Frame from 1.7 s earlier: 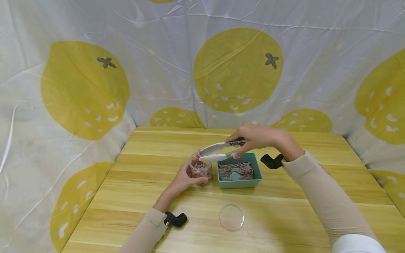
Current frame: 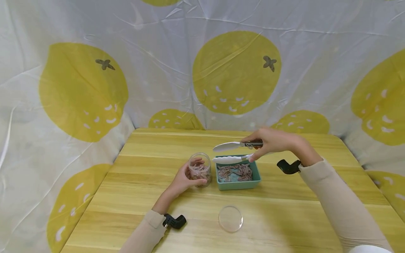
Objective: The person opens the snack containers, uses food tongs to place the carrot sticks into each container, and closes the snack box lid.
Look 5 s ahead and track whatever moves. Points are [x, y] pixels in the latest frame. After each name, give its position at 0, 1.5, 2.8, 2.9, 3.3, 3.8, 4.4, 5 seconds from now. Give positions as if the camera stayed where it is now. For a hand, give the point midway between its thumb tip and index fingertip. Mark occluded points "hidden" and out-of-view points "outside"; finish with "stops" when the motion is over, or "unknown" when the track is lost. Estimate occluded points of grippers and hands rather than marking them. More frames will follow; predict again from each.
metal tongs with white tips: [242, 151] [247, 169] [243, 170] [243, 170] [244, 171] [246, 167] [250, 157] [246, 146]
small bunch of pinkish food strips: hidden hidden [224, 173] [224, 173] [223, 172] [222, 169] [224, 158] [218, 147]
right hand: [240, 152] [243, 168] [242, 171] [242, 171] [242, 172] [244, 168] [249, 158] [244, 148]

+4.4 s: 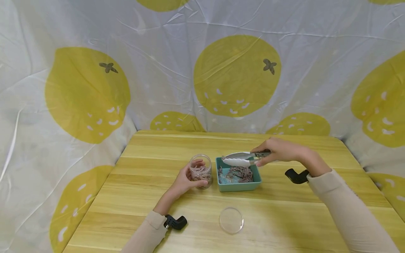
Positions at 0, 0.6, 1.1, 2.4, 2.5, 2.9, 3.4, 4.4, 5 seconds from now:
metal tongs with white tips: [251, 158] [246, 147] [231, 148] [225, 155] [225, 155] [229, 154] [245, 153] [288, 158] [306, 173]
small bunch of pinkish food strips: [225, 160] [219, 149] [204, 150] [199, 166] [199, 168] hidden hidden hidden hidden
right hand: [249, 159] [245, 149] [229, 149] [221, 158] [221, 157] [228, 155] [243, 154] [280, 157] [299, 167]

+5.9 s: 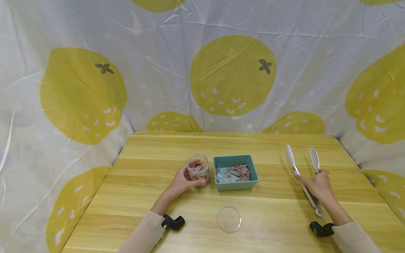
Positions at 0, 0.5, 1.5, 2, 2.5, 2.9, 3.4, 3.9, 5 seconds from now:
right hand: [305, 174] [304, 174] [308, 174] [307, 171] [282, 176] [252, 192] [234, 210] [229, 216] [224, 221]

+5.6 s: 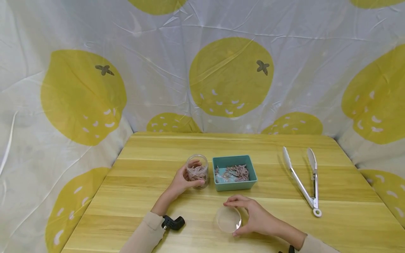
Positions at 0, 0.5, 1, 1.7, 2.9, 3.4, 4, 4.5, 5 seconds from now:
clear round plastic lid: [228, 219] [225, 209] [221, 191] [213, 173] [197, 163] stops
right hand: [223, 220] [219, 211] [216, 192] [205, 172] [192, 163] stops

